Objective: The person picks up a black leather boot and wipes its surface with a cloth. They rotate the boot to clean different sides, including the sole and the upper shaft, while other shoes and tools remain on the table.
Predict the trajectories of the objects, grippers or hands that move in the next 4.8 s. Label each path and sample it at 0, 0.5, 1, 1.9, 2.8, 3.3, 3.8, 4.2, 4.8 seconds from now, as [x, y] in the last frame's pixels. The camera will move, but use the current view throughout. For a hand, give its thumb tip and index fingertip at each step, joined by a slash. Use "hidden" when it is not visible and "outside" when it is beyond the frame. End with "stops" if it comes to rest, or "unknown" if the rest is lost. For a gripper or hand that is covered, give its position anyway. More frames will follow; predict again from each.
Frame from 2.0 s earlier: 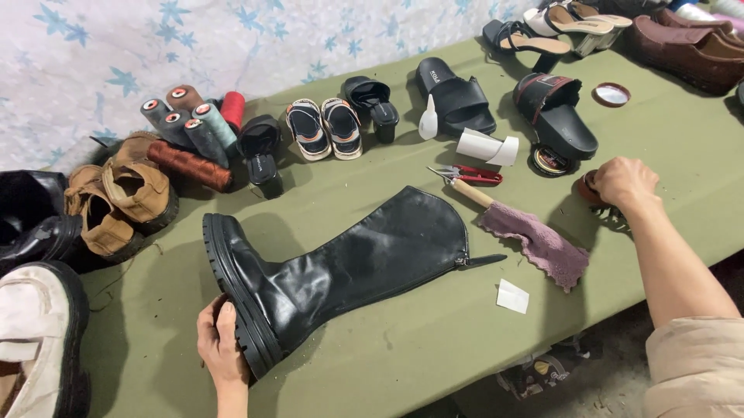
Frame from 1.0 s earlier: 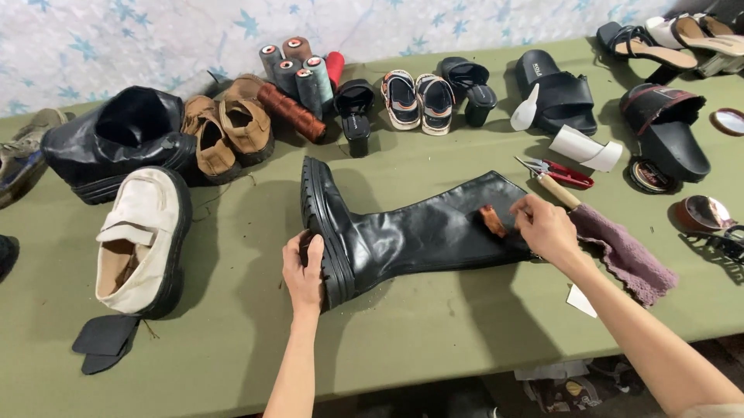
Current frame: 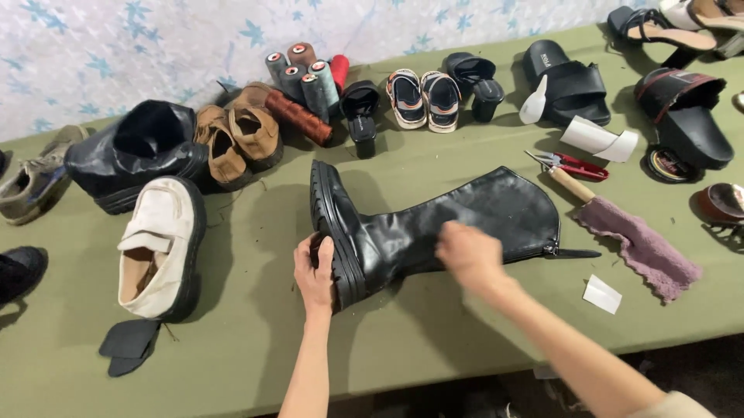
tall black leather boot: [413, 236] [426, 223] [415, 238] [404, 230] [408, 233] stops
small brown polishing cloth: [475, 215] [473, 224] [471, 233] hidden hidden hidden [504, 179] [515, 170] [480, 173]
right hand: [441, 246]/[452, 245] [400, 251]/[408, 247] [469, 242]/[475, 235] [416, 259]/[426, 251] [523, 221]/[522, 220] [450, 215]/[451, 211] [511, 187]/[507, 181] [521, 176]/[521, 173] [490, 178]/[487, 175]

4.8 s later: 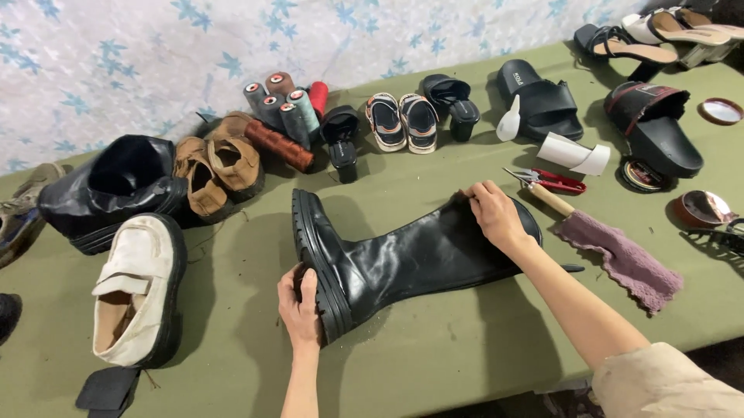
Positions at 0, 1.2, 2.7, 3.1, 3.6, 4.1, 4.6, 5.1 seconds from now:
small brown polishing cloth: [463, 195] [694, 203] [392, 235] hidden hidden hidden hidden hidden
right hand: [473, 199]/[470, 197] [717, 207]/[698, 199] [406, 241]/[396, 237] [484, 209]/[480, 201] [387, 255]/[386, 248] [510, 207]/[513, 201] [418, 241]/[419, 235] [498, 220]/[502, 216]

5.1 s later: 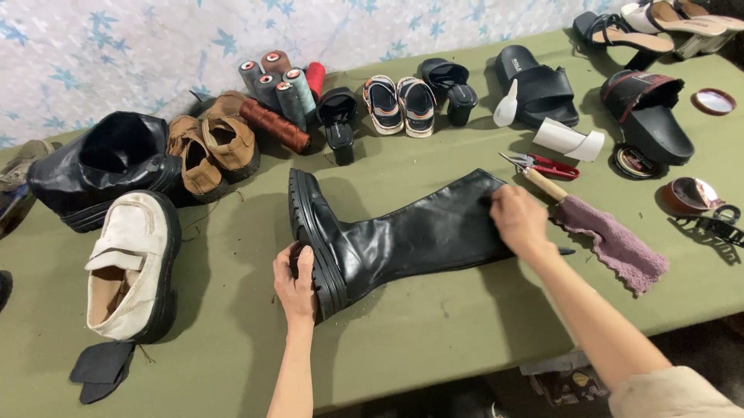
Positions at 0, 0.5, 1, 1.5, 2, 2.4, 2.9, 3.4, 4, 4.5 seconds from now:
small brown polishing cloth: hidden hidden [490, 217] hidden hidden hidden hidden hidden hidden [503, 235]
right hand: [491, 202]/[496, 198] [376, 251]/[378, 245] [497, 217]/[503, 210] [408, 244]/[404, 243] [469, 203]/[471, 196] [486, 191]/[489, 185] [513, 195]/[511, 189] [425, 242]/[423, 237] [397, 255]/[395, 246] [508, 239]/[506, 231]

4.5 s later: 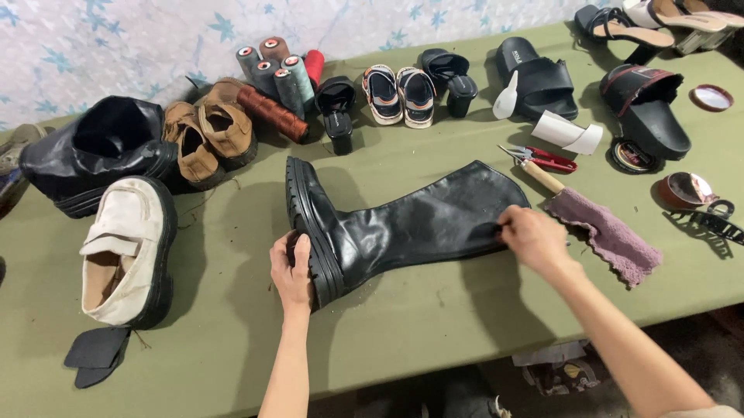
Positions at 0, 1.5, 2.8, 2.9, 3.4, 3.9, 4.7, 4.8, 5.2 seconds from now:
tall black leather boot: [392, 230] [393, 231] [391, 231] [391, 231] [409, 225] [397, 229] [397, 225] [399, 223] [407, 226]
small brown polishing cloth: [500, 228] [321, 223] [418, 218] [414, 217] [358, 215] [355, 270] [369, 260] [378, 261] [356, 236]
left hand: [303, 238]/[296, 235] [303, 238]/[294, 234] [306, 239]/[296, 235] [304, 238]/[295, 234] [318, 233]/[293, 232] stops
right hand: [504, 231]/[503, 223] [325, 224]/[318, 220] [419, 216]/[415, 210] [412, 221]/[415, 215] [365, 225]/[355, 209] [364, 272]/[356, 273] [372, 260]/[367, 262] [380, 262]/[374, 265] [361, 244]/[356, 242]

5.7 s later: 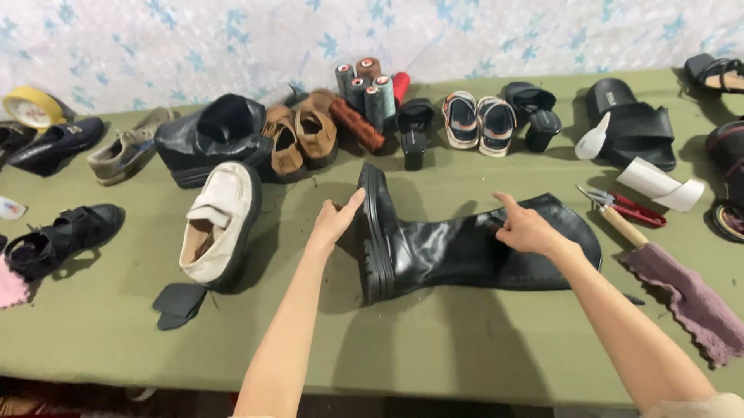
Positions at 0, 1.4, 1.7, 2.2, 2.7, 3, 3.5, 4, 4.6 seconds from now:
tall black leather boot: [453, 250] [447, 231] [450, 229] [432, 230] stops
small brown polishing cloth: hidden [518, 260] [420, 245] hidden hidden hidden hidden hidden hidden
left hand: [367, 193]/[338, 207] [351, 331]/[373, 292] [356, 231]/[321, 210] [372, 233]/[353, 221] stops
right hand: [502, 234]/[495, 195] [516, 265]/[514, 250] [423, 251]/[419, 240] [438, 227]/[439, 223] [437, 222]/[439, 219] [530, 216]/[536, 213] [445, 235]/[448, 234] [558, 233]/[563, 232] [489, 233]/[492, 236]

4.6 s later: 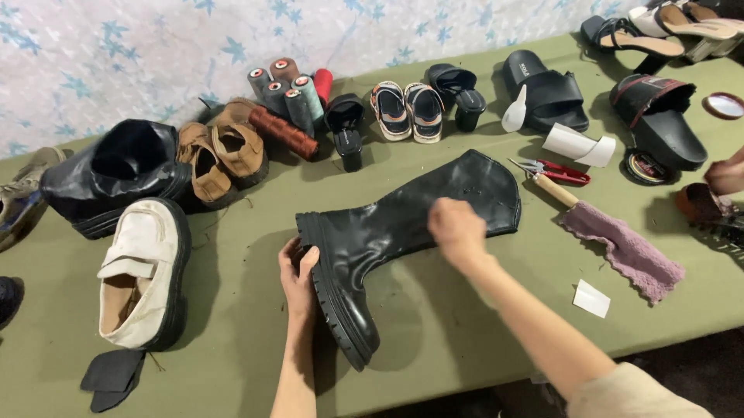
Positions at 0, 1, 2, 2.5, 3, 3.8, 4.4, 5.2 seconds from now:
small brown polishing cloth: hidden hidden hidden hidden hidden [399, 191] [382, 206] [357, 229]
right hand: [437, 220]/[441, 222] [404, 211]/[405, 209] [410, 202]/[410, 198] [498, 158]/[498, 158] [462, 162]/[460, 161] [412, 203]/[398, 192] [421, 203]/[412, 195] [363, 246]/[358, 233]

